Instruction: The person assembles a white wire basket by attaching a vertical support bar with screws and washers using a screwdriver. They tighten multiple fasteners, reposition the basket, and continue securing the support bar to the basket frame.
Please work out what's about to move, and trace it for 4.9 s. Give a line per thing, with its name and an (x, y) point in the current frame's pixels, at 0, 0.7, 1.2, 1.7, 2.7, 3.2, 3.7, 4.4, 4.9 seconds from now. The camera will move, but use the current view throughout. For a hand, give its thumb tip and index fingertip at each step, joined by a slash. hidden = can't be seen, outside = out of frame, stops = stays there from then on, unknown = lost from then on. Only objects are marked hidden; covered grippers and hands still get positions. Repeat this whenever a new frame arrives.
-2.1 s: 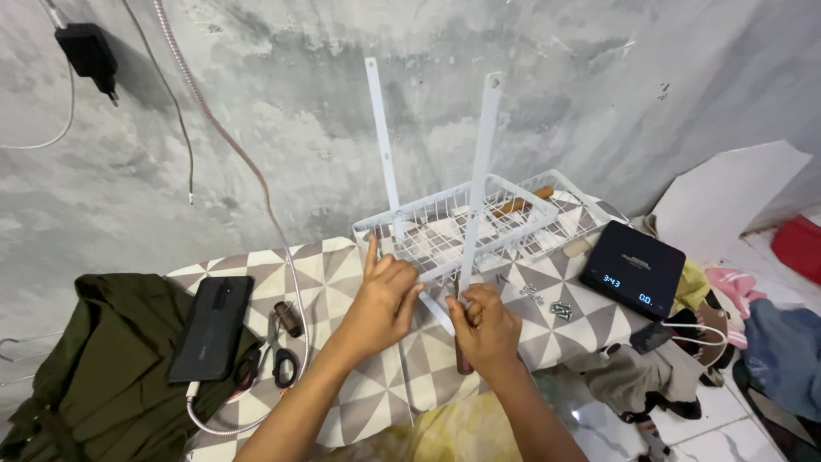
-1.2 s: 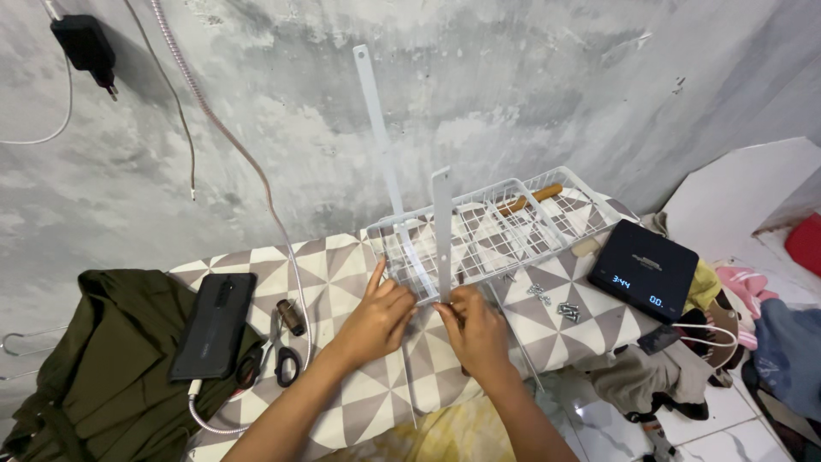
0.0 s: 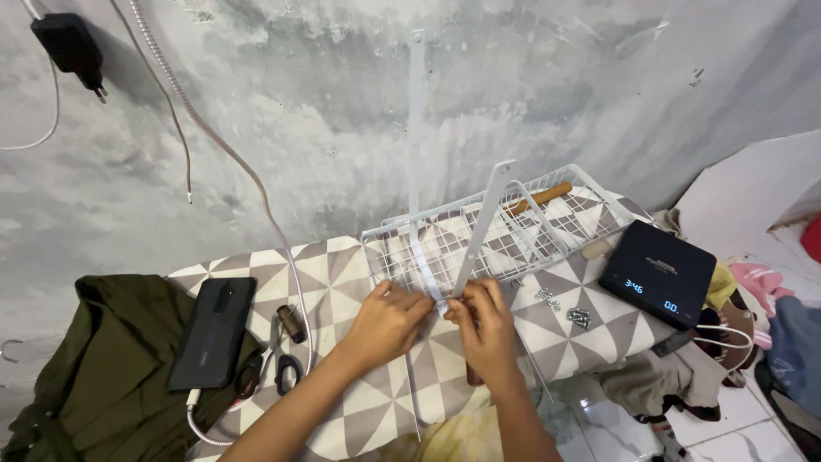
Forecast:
white wire basket: (459, 250) (458, 252) (456, 255) (449, 254) (442, 249) (435, 247) (438, 247) (441, 251) (444, 245)
white U-shaped support bar: (482, 228) (341, 338) (334, 340) (329, 328) (346, 297) (384, 257) (365, 265) (490, 213) (467, 221)
red-handled screwdriver: (472, 372) hidden hidden (473, 343) (504, 354) (494, 348) stops
left hand: (427, 318)/(429, 306) (440, 326)/(438, 318) (436, 324)/(440, 301) (427, 316)/(433, 302) (425, 306)/(423, 305) (434, 302)/(434, 299) (433, 308)/(434, 300) (413, 320)/(425, 301) (434, 317)/(430, 305)
right hand: (454, 300)/(455, 295) (447, 331)/(442, 306) (441, 350)/(440, 316) (448, 367)/(451, 337) (511, 390)/(524, 387) (503, 394)/(506, 366) (414, 298)/(424, 286) (457, 267)/(458, 268) (443, 278)/(445, 278)

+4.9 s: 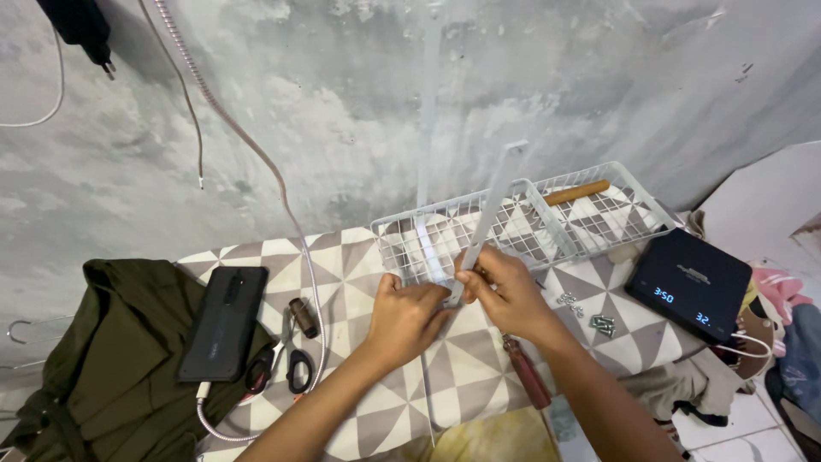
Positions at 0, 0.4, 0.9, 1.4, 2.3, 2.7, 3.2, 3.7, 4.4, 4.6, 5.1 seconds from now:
white U-shaped support bar: (489, 216) (486, 216) (491, 226) (471, 229) (471, 234) (482, 231) (490, 232) stops
right hand: (460, 274)/(462, 274) (458, 273)/(459, 275) (470, 276)/(469, 265) (576, 303)/(580, 293) (584, 331)/(592, 320) (583, 325)/(591, 318) (582, 323)/(589, 320) (581, 324)/(584, 319) (459, 315)/(461, 308) (456, 311)/(460, 306) (455, 307)/(458, 304)

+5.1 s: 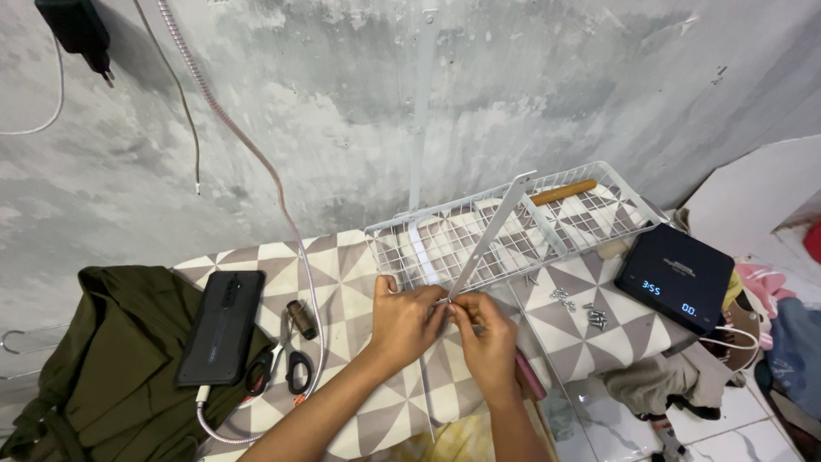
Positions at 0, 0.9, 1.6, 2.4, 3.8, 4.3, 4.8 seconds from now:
white U-shaped support bar: (489, 234) (491, 230) (484, 222) (503, 224) (528, 251) stops
right hand: (455, 307)/(458, 304) (459, 304)/(464, 303) (459, 310)/(464, 306) (552, 297)/(551, 290) (449, 297)/(449, 292) stops

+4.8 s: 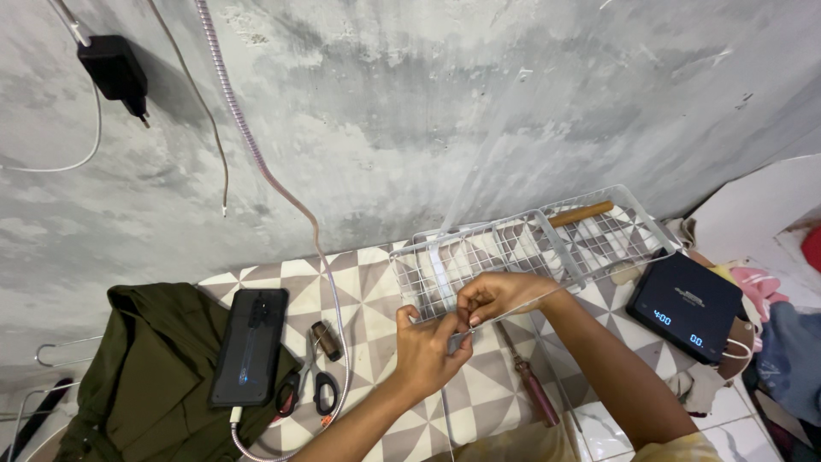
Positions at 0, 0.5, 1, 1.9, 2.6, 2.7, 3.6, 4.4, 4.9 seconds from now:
white U-shaped support bar: (552, 290) (552, 283) (552, 284) (550, 276) (547, 273) (545, 272) (505, 284) (566, 272) (562, 272)
red-handled screwdriver: (525, 370) (525, 370) (525, 370) (517, 364) (519, 386) (519, 381) (499, 301) (524, 291) (526, 299)
right hand: (470, 327)/(468, 325) (463, 321)/(472, 323) (461, 299)/(475, 314) (510, 375)/(519, 354) (531, 414)/(530, 384) (530, 408)/(533, 378) (485, 320)/(500, 292) (506, 314)/(520, 291) (502, 315)/(519, 294)

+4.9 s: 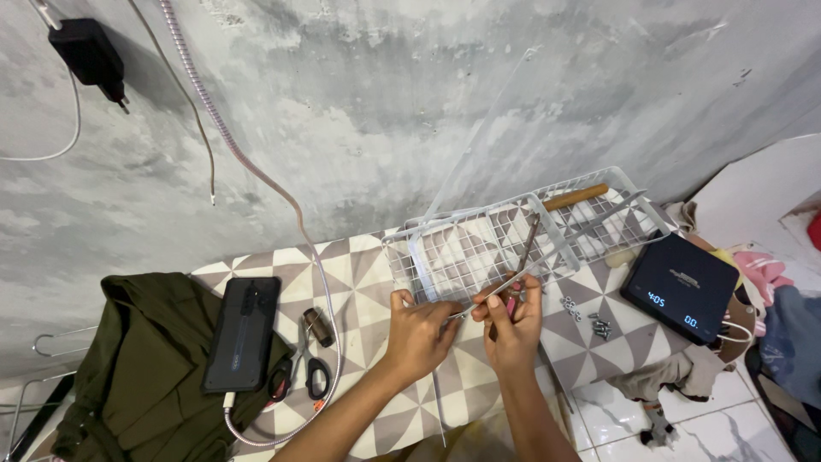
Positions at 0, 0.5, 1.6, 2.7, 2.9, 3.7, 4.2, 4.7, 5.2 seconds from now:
white U-shaped support bar: (552, 253) (563, 266) (552, 252) (563, 248) (562, 247) (575, 243) (569, 247) (557, 238) (554, 242)
red-handled screwdriver: (518, 282) (525, 288) (517, 303) (496, 371) (496, 372) (512, 368) (523, 280) (517, 279) (514, 281)
right hand: (493, 298)/(510, 276) (505, 301)/(522, 280) (507, 323)/(522, 298) (504, 401)/(499, 364) (503, 401)/(499, 364) (520, 396)/(516, 361) (492, 295)/(519, 276) (484, 293)/(514, 273) (482, 294)/(511, 274)

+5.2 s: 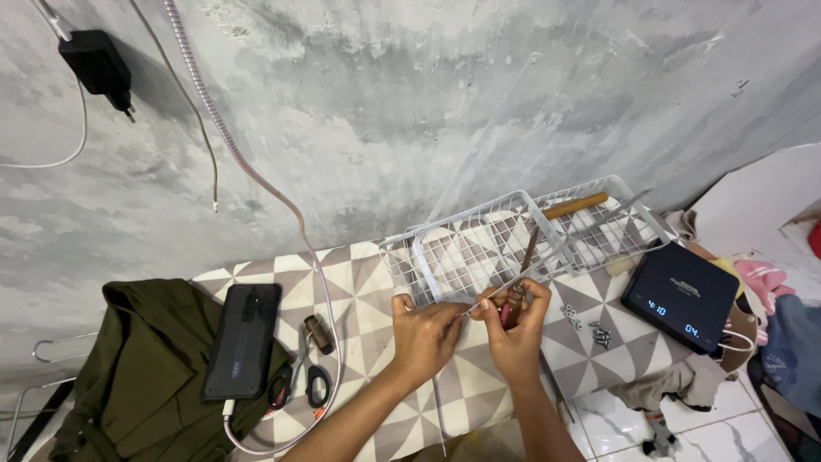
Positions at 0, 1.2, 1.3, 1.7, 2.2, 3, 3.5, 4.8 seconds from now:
red-handled screwdriver: (517, 289) (513, 368) (509, 368) (510, 367) (509, 365) stops
right hand: (485, 302)/(514, 282) (521, 396)/(516, 363) (517, 396)/(510, 361) (516, 392)/(515, 359) (521, 396)/(525, 367) (523, 394)/(531, 374) (514, 394)/(527, 380) (513, 393)/(523, 372)

